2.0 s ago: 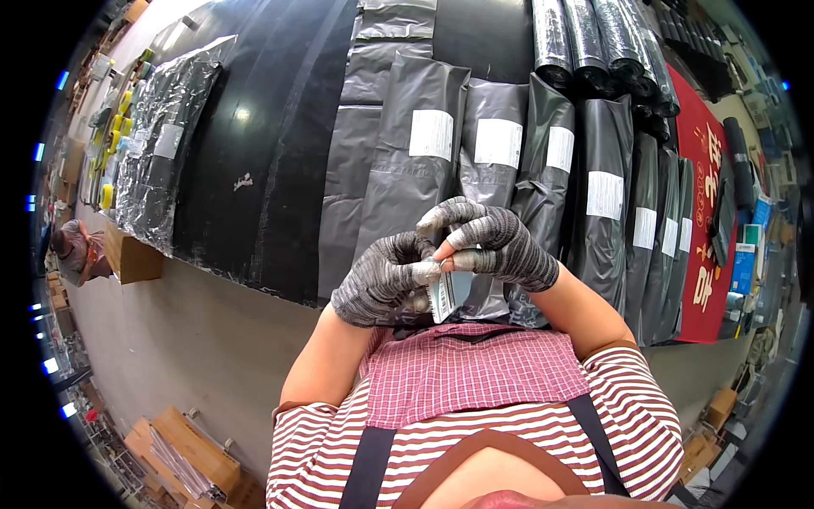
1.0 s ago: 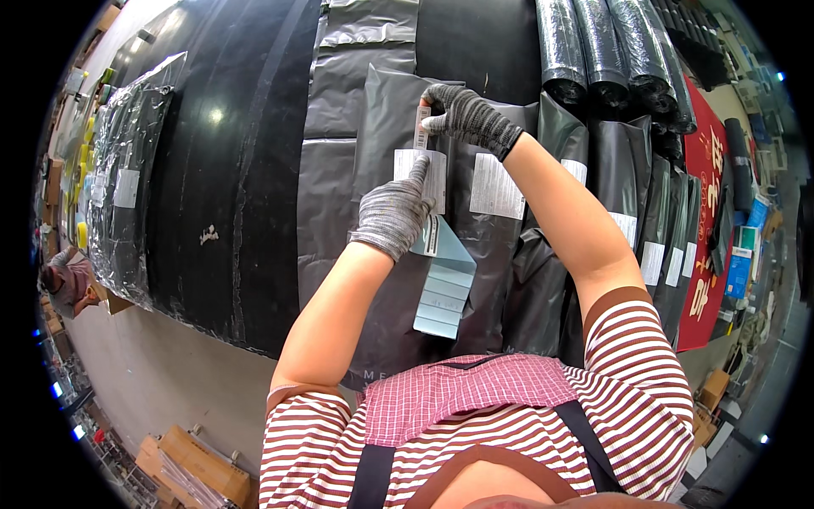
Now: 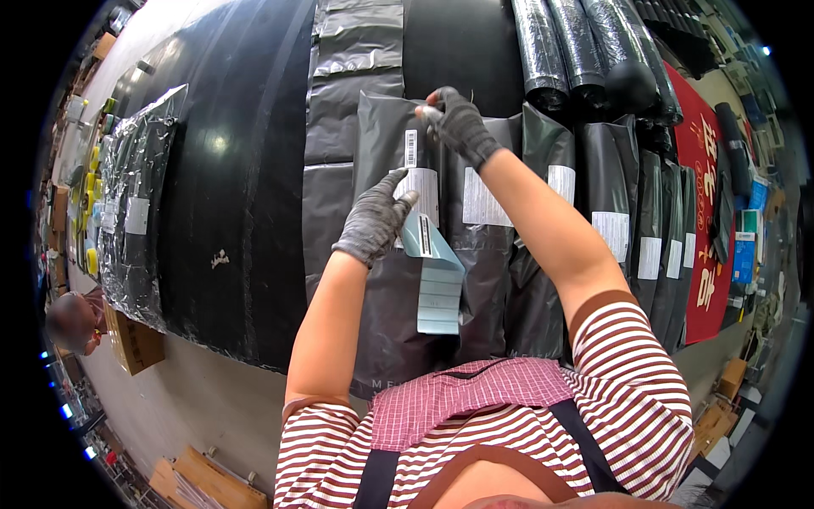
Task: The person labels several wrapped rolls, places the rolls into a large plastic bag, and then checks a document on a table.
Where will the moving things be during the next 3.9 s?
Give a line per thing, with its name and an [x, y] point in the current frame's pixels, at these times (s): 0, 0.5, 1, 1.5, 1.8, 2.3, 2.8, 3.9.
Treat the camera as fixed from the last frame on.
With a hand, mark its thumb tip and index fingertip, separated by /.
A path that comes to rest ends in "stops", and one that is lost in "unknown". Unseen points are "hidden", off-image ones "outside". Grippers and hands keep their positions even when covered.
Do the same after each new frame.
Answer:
light blue label backing strip: [439, 271] [482, 261] [469, 271] [479, 268] [474, 248] [455, 252] [457, 251] [510, 257]
small white barcode sticker: hidden hidden hidden [494, 268] [510, 227] [489, 149] [486, 149] [496, 148]
left hand: [414, 195]/[406, 179] [430, 236]/[428, 230] [480, 262]/[482, 234] [483, 244]/[471, 245] [484, 215]/[456, 231] [479, 202]/[483, 179] [478, 201]/[482, 170] [536, 223]/[532, 217]
right hand: [415, 111]/[429, 105] [478, 226]/[474, 198] [490, 273]/[478, 254] [500, 257]/[495, 239] [512, 221]/[508, 214] [488, 152]/[492, 145] [487, 151]/[489, 146] [537, 240]/[526, 228]

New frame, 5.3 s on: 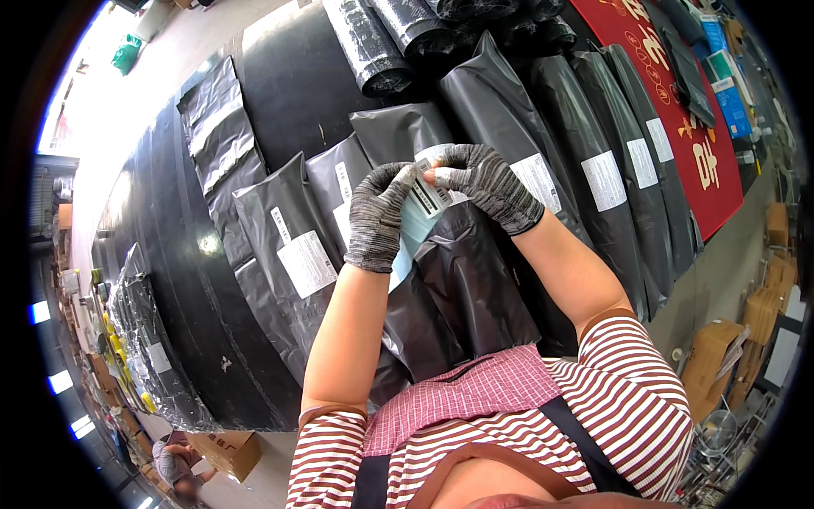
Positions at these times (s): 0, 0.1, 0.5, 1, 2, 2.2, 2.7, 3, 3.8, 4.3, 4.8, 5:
light blue label backing strip: [418, 219] [418, 221] [411, 236] [415, 253] [414, 249] [407, 250] [375, 359] [395, 447] [570, 403] [654, 325] [640, 285] [629, 285]
small white barcode sticker: [434, 181] [433, 181] [439, 149] [428, 127] stops
left hand: [409, 167]/[411, 168] [408, 170]/[411, 171] [390, 168]/[395, 170] [426, 186]/[433, 160] [417, 192]/[427, 147] [413, 191]/[422, 156] [285, 317]/[277, 251] [291, 418]/[269, 392] [453, 430]/[427, 397] [653, 335]/[634, 303] [641, 279]/[630, 275] [630, 274]/[620, 267]
right hand: [429, 177]/[431, 175] [431, 177]/[431, 175] [443, 146]/[441, 145] [435, 133]/[435, 123] [420, 126]/[436, 99] [406, 117]/[428, 99] [409, 252]/[360, 278] [501, 394]/[462, 388] [626, 369]/[612, 360] [675, 300]/[657, 297] [647, 261]/[635, 260] [639, 255]/[625, 257]

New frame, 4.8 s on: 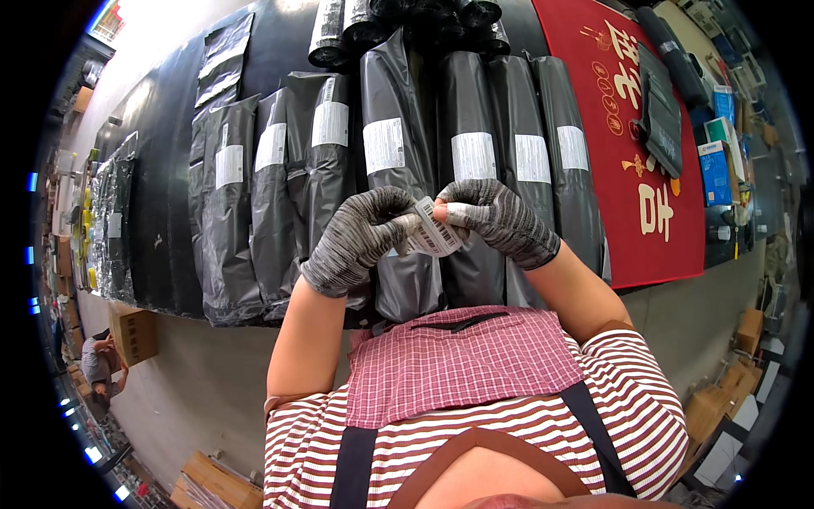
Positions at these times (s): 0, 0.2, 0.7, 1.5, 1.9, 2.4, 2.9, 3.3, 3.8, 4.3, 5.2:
light blue label backing strip: [430, 234] [422, 233] [406, 229] [403, 222] [396, 222] [388, 213] [372, 215] [395, 187] [395, 184] [380, 202] [418, 160]
small white barcode sticker: hidden hidden hidden hidden hidden [385, 193] [380, 106] [375, 108] stops
left hand: [420, 219]/[417, 218] [412, 213]/[415, 211] [409, 208]/[406, 204] [395, 202]/[396, 199] [394, 197]/[396, 194] [388, 180]/[392, 187] [384, 157]/[376, 139] [396, 158]/[390, 137] [396, 159]/[386, 127] [397, 158]/[387, 123] [413, 168]/[408, 159]
right hand: [442, 210]/[437, 211] [439, 204]/[432, 209] [419, 198]/[414, 200] [408, 195]/[408, 201] [410, 194]/[397, 184] [406, 189]/[391, 168] [400, 95]/[404, 93] [380, 104]/[380, 95] [379, 107]/[379, 98] [382, 85]/[384, 62] [435, 162]/[440, 145]

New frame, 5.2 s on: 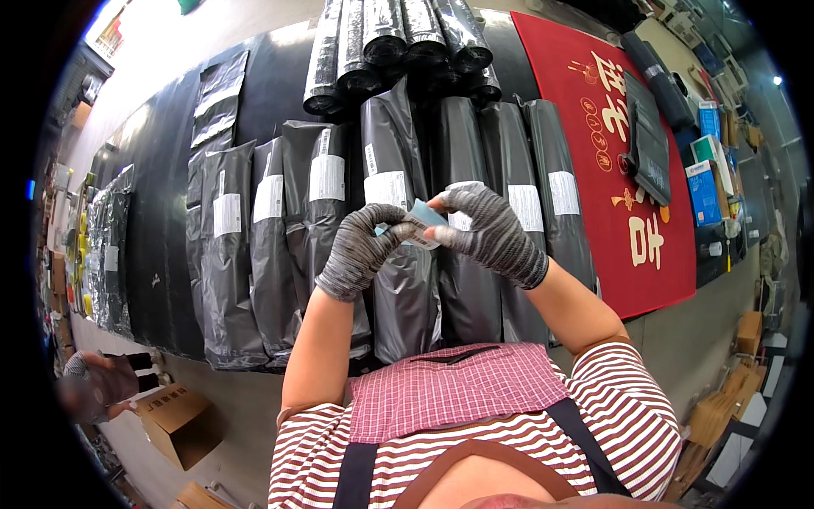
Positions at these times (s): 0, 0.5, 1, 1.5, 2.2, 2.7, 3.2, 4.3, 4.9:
light blue label backing strip: [418, 224] [431, 242] [435, 237] [381, 240] [382, 243] [383, 242] [452, 235] [493, 244] [489, 245]
small white barcode sticker: hidden hidden [451, 228] [470, 168] [455, 171] [458, 174] [460, 165] stops
small white barcode sticker: hidden hidden hidden hidden hidden hidden hidden [525, 222] [541, 191]
left hand: [414, 231]/[409, 221] [431, 231]/[429, 223] [447, 220]/[424, 226] [458, 205]/[446, 199] [459, 218]/[459, 198] [453, 216]/[456, 186] [464, 190]/[463, 179] [519, 208]/[507, 207] [507, 203]/[497, 211]
right hand: [435, 227]/[439, 208] [445, 238]/[437, 230] [460, 225]/[456, 218] [474, 171]/[475, 170] [458, 174]/[460, 167] [457, 159]/[471, 127] [471, 228]/[467, 225] [524, 216]/[521, 214] [542, 191]/[535, 191]

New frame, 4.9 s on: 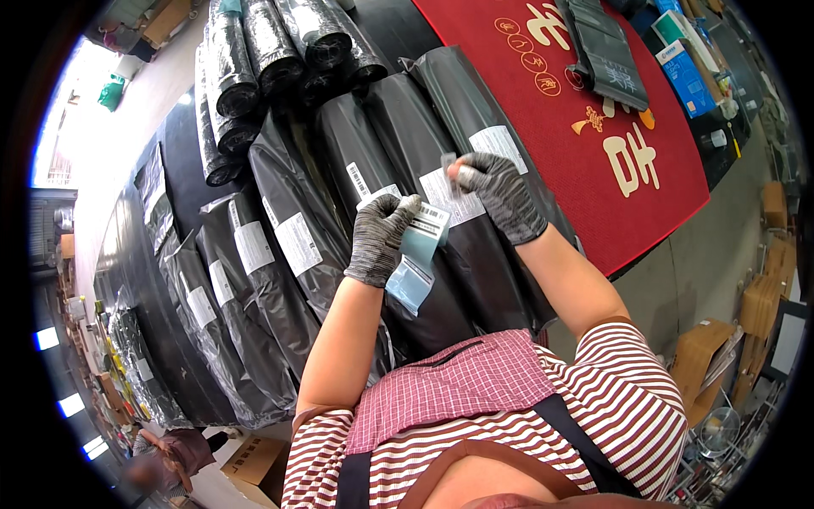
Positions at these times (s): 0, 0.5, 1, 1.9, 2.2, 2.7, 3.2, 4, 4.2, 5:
light blue label backing strip: [417, 257] [432, 252] [430, 249] [419, 251] [433, 238] [432, 236] [433, 230] [452, 229] [451, 229] [457, 223]
small white barcode sticker: [452, 174] [431, 151] stops
small white barcode sticker: hidden hidden hidden hidden hidden [485, 207] [482, 201] [481, 113] stops
left hand: [420, 201]/[415, 213] [431, 213]/[438, 179] [425, 213]/[436, 167] [428, 193]/[429, 180] [440, 192]/[432, 197] [449, 184]/[444, 185] [447, 183]/[437, 188] [470, 171]/[478, 147] [470, 171]/[476, 150] [473, 173]/[479, 134]
right hand: [455, 172]/[451, 171] [436, 157]/[436, 145] [436, 160]/[430, 142] [440, 218]/[439, 212] [457, 203]/[448, 190] [461, 195]/[454, 183] [465, 189]/[459, 179] [479, 118]/[476, 108] [473, 117]/[471, 106] [463, 104]/[477, 85]

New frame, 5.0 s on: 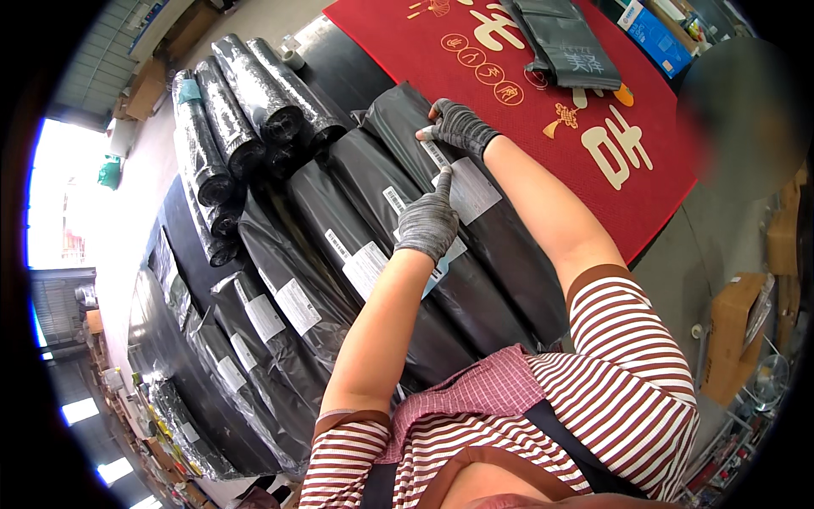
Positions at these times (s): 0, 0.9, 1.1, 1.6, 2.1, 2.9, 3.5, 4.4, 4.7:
light blue label backing strip: [441, 265] [440, 396] [435, 443] [465, 481] hidden hidden hidden hidden hidden
small white barcode sticker: [434, 153] [415, 281] hidden hidden hidden hidden hidden hidden hidden
large clear plastic bag: hidden hidden hidden hidden [284, 414] [284, 414] [284, 414] [270, 404] [269, 408]
left hand: [445, 213]/[443, 171] [450, 402]/[435, 386] [444, 436]/[419, 426] [479, 494]/[445, 487] [443, 500]/[433, 494] outside [388, 495]/[389, 491] [395, 485]/[394, 482] [395, 485]/[393, 481]
right hand: [422, 143]/[433, 117] [439, 400]/[422, 399] [436, 457]/[433, 459] [466, 481]/[471, 481] [429, 356]/[433, 361] [376, 440]/[378, 441] [333, 419]/[334, 414] [298, 392]/[297, 389] [295, 397]/[293, 389]

